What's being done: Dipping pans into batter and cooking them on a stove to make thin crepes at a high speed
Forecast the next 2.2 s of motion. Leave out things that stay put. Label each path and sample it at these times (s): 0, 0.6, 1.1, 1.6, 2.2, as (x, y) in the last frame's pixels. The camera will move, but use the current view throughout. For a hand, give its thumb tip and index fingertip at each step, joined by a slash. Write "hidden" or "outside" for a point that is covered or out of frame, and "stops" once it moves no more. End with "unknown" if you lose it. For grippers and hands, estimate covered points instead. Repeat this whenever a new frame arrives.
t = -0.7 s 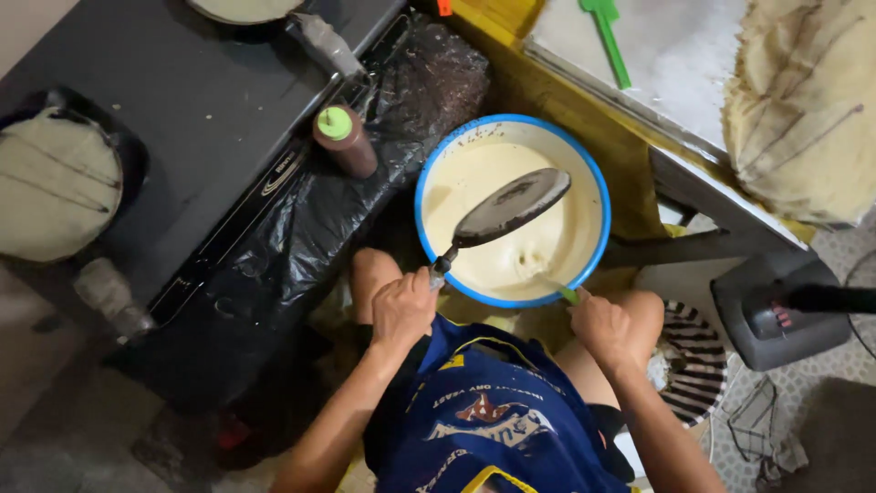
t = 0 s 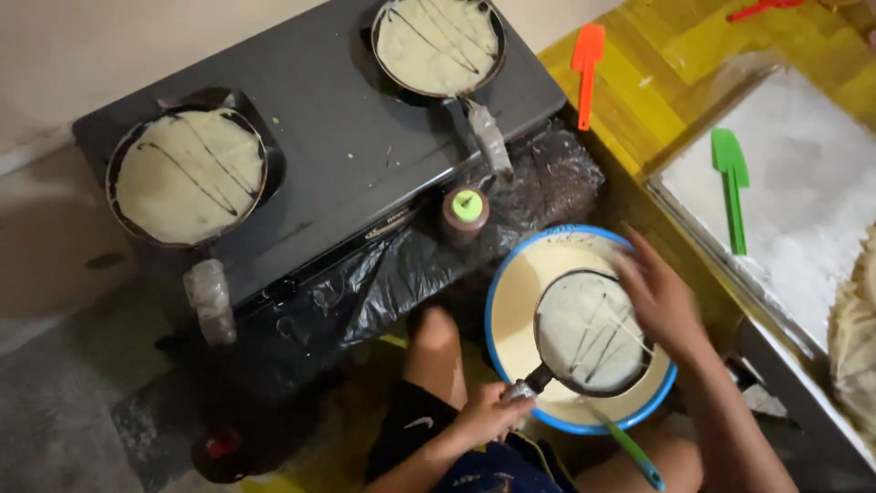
small black crepe pan with wrapped handle: (591, 334) (473, 30) (467, 48) (514, 67) (514, 67)
small black crepe pan with wrapped handle: (438, 44) outside (857, 282) outside outside
left hand: (532, 399)/(527, 406) (510, 123)/(514, 148) (477, 113)/(482, 123) (575, 212)/(514, 180) (621, 303)/(567, 246)
right hand: (622, 269)/(631, 235) (710, 128)/(644, 126) (838, 429)/(825, 433) outside outside

